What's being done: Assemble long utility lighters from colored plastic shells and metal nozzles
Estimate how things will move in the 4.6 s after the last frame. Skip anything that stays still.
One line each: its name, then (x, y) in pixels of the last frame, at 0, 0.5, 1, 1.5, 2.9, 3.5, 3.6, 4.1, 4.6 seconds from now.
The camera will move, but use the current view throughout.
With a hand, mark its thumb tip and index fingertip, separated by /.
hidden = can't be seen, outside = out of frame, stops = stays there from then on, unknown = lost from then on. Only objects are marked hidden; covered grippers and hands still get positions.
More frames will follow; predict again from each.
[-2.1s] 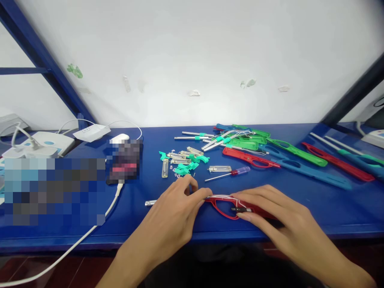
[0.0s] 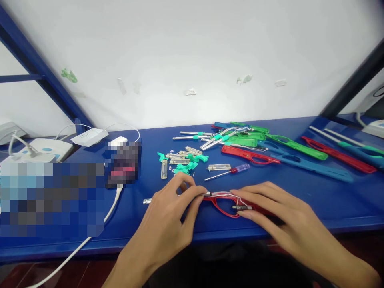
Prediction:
red lighter shell half: (230, 204) (231, 204) (231, 204) (231, 203) (222, 203) (221, 205) stops
left hand: (199, 197)/(209, 192) (192, 198)/(213, 190) (198, 197)/(210, 192) (190, 199)/(213, 195) (197, 198)/(210, 192) (198, 197)/(209, 195) (198, 197)/(209, 197) (198, 199)/(210, 200) (195, 200)/(205, 213)
right hand: (244, 211)/(231, 196) (244, 210)/(231, 196) (244, 211)/(231, 197) (244, 211)/(231, 197) (219, 202)/(212, 197) (220, 194)/(212, 196) (220, 194)/(212, 196) stops

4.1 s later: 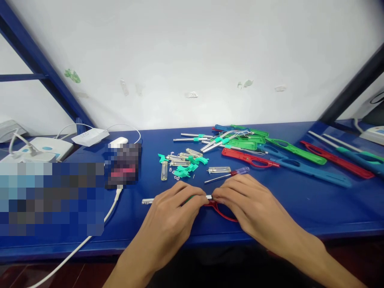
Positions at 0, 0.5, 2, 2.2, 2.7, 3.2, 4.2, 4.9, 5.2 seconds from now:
red lighter shell half: (221, 209) (220, 210) (218, 209) (219, 209) (236, 208) stops
metal nozzle with green collar: (147, 202) (146, 200) (151, 204) (151, 205) (150, 209) stops
left hand: (198, 201)/(210, 203) (196, 202)/(205, 215) (201, 206)/(212, 207) (200, 210)/(213, 209) (192, 208)/(212, 207) stops
right hand: (223, 197)/(213, 200) (221, 199)/(214, 202) (223, 205)/(211, 204) (224, 206)/(211, 205) (247, 190)/(231, 192) (248, 206)/(234, 184) (239, 194)/(233, 197) (239, 194)/(240, 204) (234, 199)/(228, 197)

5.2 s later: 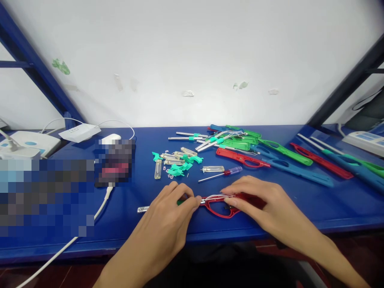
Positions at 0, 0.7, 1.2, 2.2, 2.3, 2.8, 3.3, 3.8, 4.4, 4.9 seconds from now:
left hand: (184, 206)/(203, 207) (183, 205)/(202, 207) (184, 206)/(203, 208) (182, 206)/(202, 206) (182, 206)/(202, 206) (175, 209)/(210, 202) (176, 209)/(214, 201) (180, 209)/(213, 203) (178, 208)/(211, 200) (178, 210)/(210, 200)
right hand: (226, 198)/(221, 196) (231, 190)/(227, 200) (227, 199)/(215, 196) (227, 199)/(220, 204) (227, 199)/(221, 204) (229, 203)/(222, 207) (227, 200)/(222, 207) (228, 198)/(221, 202) (198, 160)/(197, 156) (201, 153)/(202, 152)

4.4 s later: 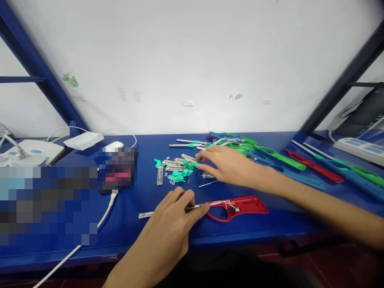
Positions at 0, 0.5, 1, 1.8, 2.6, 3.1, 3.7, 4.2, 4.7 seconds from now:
red lighter shell half: (235, 208) (234, 208) (232, 207) (230, 209) (226, 210) stops
metal nozzle with green collar: (145, 215) (145, 215) (146, 213) (146, 212) (147, 214) (149, 207) (149, 206) (150, 201) (160, 187)
green plastic trigger: (195, 165) (198, 161) (234, 193) (217, 217) (222, 230) (223, 226) (223, 227) (214, 210) (217, 211)
left hand: (181, 214)/(212, 205) (181, 215)/(211, 205) (183, 213)/(210, 201) (199, 209)/(209, 216) (213, 227)/(224, 233) (210, 224)/(222, 230) (210, 225)/(220, 227) (202, 210)/(212, 214) (206, 212)/(213, 215)
right hand: (198, 167)/(198, 162) (201, 160)/(202, 158) (233, 199)/(235, 185) (229, 206)/(226, 208) (261, 224)/(231, 216) (249, 210)/(234, 217) (240, 208)/(231, 210) (240, 209)/(228, 209) (236, 209)/(231, 209)

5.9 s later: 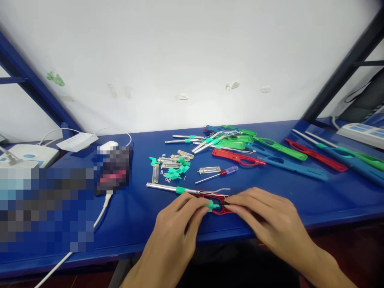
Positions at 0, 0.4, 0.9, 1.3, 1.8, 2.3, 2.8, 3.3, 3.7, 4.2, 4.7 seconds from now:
red lighter shell half: (223, 205) (224, 205) (223, 204) (226, 204) (228, 205) (231, 208) (232, 209) (233, 210) (229, 210) stops
metal nozzle with green collar: (153, 186) (155, 185) (155, 186) (156, 184) (156, 185) (152, 191) (151, 193) (153, 191) (149, 194) stops
green plastic trigger: (213, 206) (217, 196) (212, 194) (214, 200) (219, 204) (222, 208) (222, 209) (223, 209) (220, 207) stops
left hand: (203, 205)/(215, 204) (212, 189)/(219, 190) (203, 191)/(210, 193) (201, 193)/(212, 195) (206, 196)/(216, 198) (206, 199)/(218, 203) (206, 199)/(216, 206) (204, 196)/(216, 206) (202, 198)/(217, 201) (200, 199)/(216, 200) (202, 200)/(214, 201)
right hand: (233, 206)/(226, 205) (233, 206)/(225, 203) (233, 207)/(224, 203) (236, 205)/(229, 203) (235, 208)/(230, 206) (237, 209)/(234, 212) (238, 209)/(235, 217) (241, 207)/(237, 220) (241, 209)/(229, 210) (238, 212)/(230, 211) (237, 218)/(229, 216)

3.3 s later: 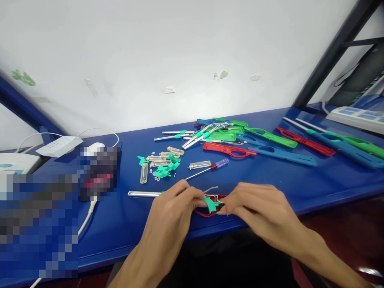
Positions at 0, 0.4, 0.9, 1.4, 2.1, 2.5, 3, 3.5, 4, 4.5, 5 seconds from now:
red lighter shell half: (221, 205) (217, 205) (218, 205) (216, 206) (213, 207) (213, 206) (212, 207) (215, 206) (216, 206) (220, 198) (222, 197)
metal nozzle with green collar: (136, 194) (132, 197) (132, 197) (131, 197) (128, 200) (127, 205) (126, 206) (126, 207) (125, 206) (135, 196) (138, 197)
green plastic trigger: (211, 205) (208, 203) (208, 203) (206, 204) (205, 205) (205, 206) (205, 207) (207, 207) (208, 208) (214, 197) (215, 197)
left hand: (191, 193)/(204, 202) (189, 195)/(206, 197) (188, 197)/(205, 195) (190, 198)/(202, 197) (181, 197)/(194, 195) (190, 211)/(200, 196) (197, 216)/(204, 202) (196, 216)/(206, 201) (194, 216)/(212, 204) (177, 198)/(187, 188) (176, 197)/(192, 196)
right hand: (229, 201)/(225, 215) (229, 203)/(217, 205) (226, 206)/(218, 206) (225, 212)/(216, 211) (224, 217)/(201, 202) (229, 214)/(201, 206) (229, 211)/(199, 206) (231, 218)/(217, 209) (235, 215)/(218, 209) (239, 206)/(228, 193) (235, 205)/(224, 195)

